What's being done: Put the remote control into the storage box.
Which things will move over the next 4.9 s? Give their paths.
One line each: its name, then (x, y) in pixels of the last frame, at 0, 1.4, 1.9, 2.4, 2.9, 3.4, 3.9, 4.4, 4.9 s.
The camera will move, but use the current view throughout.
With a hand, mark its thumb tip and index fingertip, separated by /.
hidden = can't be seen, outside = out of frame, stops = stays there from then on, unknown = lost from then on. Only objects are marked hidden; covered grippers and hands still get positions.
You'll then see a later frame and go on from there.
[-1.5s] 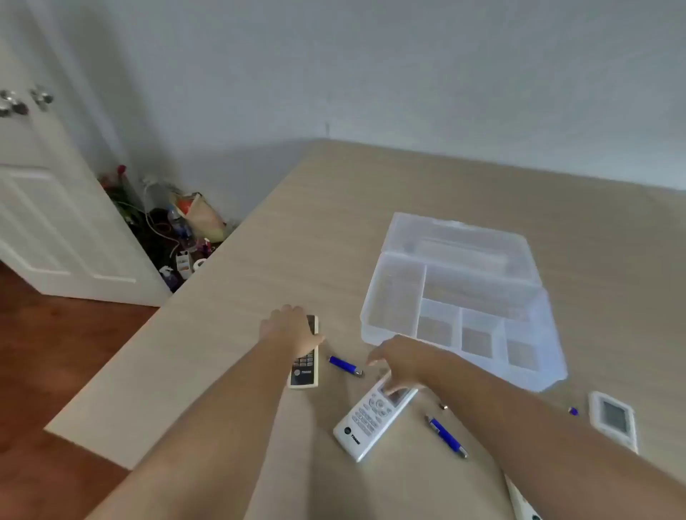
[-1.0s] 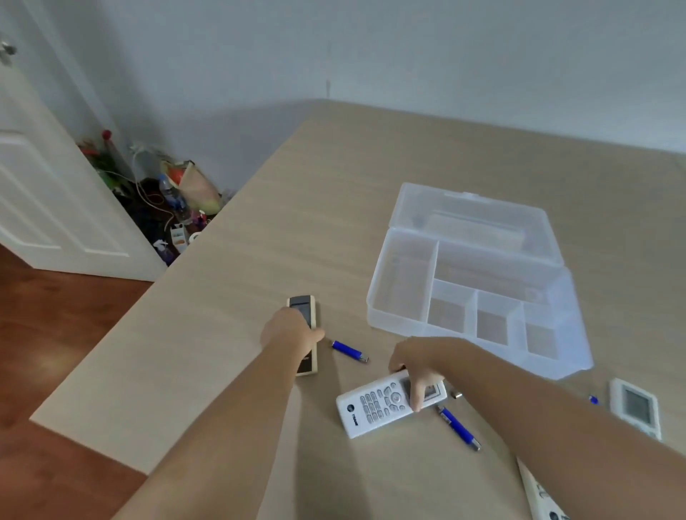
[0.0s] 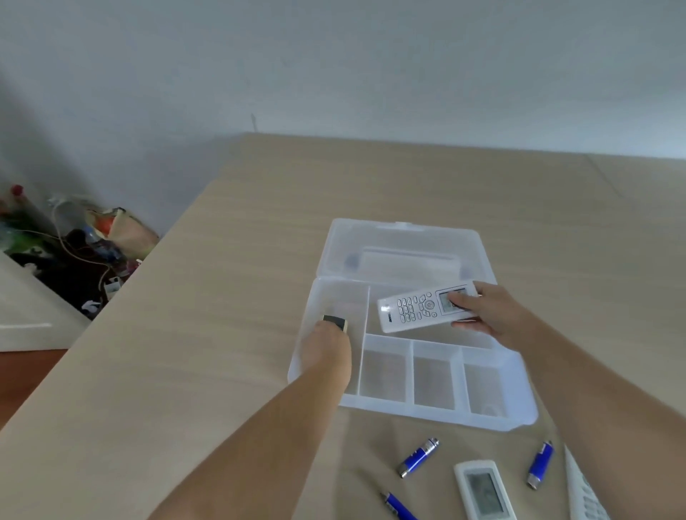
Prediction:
black and cream remote control: (333, 330) (326, 349) stops
white remote control: (428, 307) (419, 320) (414, 325) (414, 325) (414, 325) (414, 325) (414, 325) (414, 325) hidden
white remote control: (486, 494) (486, 494) (486, 494) outside (551, 483) (391, 294) (371, 289) (416, 280) (412, 309)
white remote control: (584, 493) (584, 493) (584, 493) (631, 519) (682, 469) (501, 319) (415, 308) (431, 320) (431, 320)
right hand: (447, 296)/(444, 295) (428, 339)/(456, 332) (563, 305)/(558, 306) (569, 478)/(610, 454) (590, 388)/(601, 384) (513, 299)/(508, 297) (437, 310)/(441, 314) (468, 315)/(470, 310) (508, 334)/(505, 296)

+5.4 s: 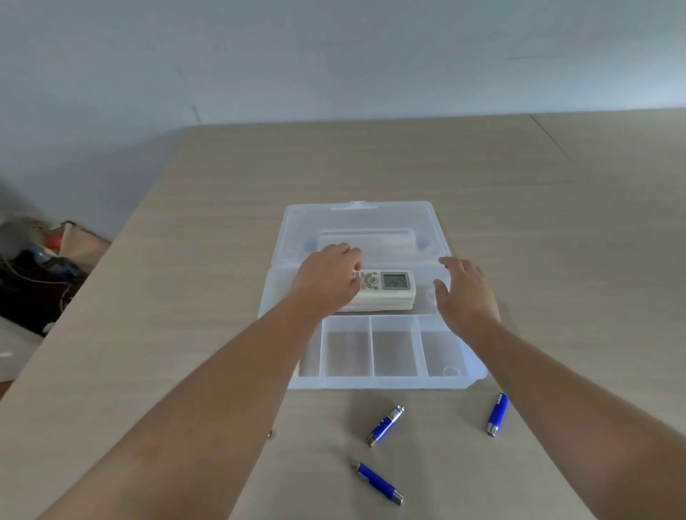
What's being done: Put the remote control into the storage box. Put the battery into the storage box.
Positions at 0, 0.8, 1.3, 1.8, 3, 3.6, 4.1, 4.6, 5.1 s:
blue battery: hidden (255, 439) (217, 349) (421, 330) (454, 368) (452, 359) stops
blue battery: (378, 482) (379, 475) (378, 361) (458, 339) (461, 359) stops
blue battery: (385, 426) (385, 426) (385, 426) (385, 426) (385, 426) (385, 426) (396, 426) (414, 343) (414, 334)
blue battery: (497, 414) (497, 414) (497, 414) (497, 414) (497, 414) (497, 414) (503, 407) (452, 340) (440, 366)
left hand: (359, 271)/(359, 264) (252, 420)/(242, 443) (228, 347)/(214, 355) (428, 324)/(420, 322) (448, 335)/(460, 340) (450, 355)/(439, 360) (395, 430)/(381, 433) (415, 338)/(411, 342) (414, 329)/(410, 317)
right hand: (442, 279)/(443, 260) (364, 494)/(381, 496) (370, 370)/(374, 368) (453, 333)/(443, 320) (481, 350)/(484, 344) (512, 358)/(513, 365) (509, 400)/(506, 379) (447, 332)/(454, 318) (451, 350)/(442, 351)

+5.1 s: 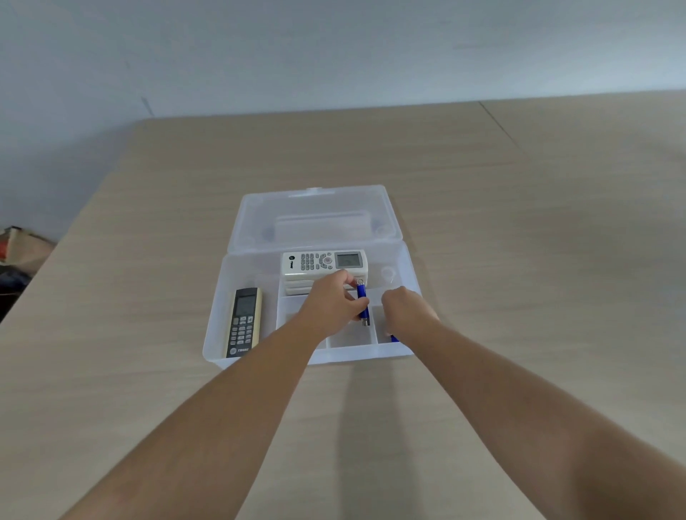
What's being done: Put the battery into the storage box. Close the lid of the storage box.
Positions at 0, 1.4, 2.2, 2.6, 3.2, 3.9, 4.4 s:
blue battery: (363, 305) (395, 336) (385, 328) (385, 328) (385, 328) (385, 328) hidden
clear plastic storage box with hinged lid: (316, 274) (316, 274) (316, 274) (316, 274) (317, 258) (312, 310) (313, 314)
left hand: (364, 300)/(360, 289) (396, 316)/(395, 310) (342, 247)/(346, 256) (257, 210)/(236, 214) (236, 161)/(232, 184) (225, 326)/(233, 299) (294, 372)/(285, 314)
right hand: (401, 319)/(393, 321) (421, 303)/(423, 298) (429, 245)/(428, 251) (399, 212)/(402, 213) (389, 171)/(388, 179) (428, 312)/(416, 296) (362, 369)/(359, 319)

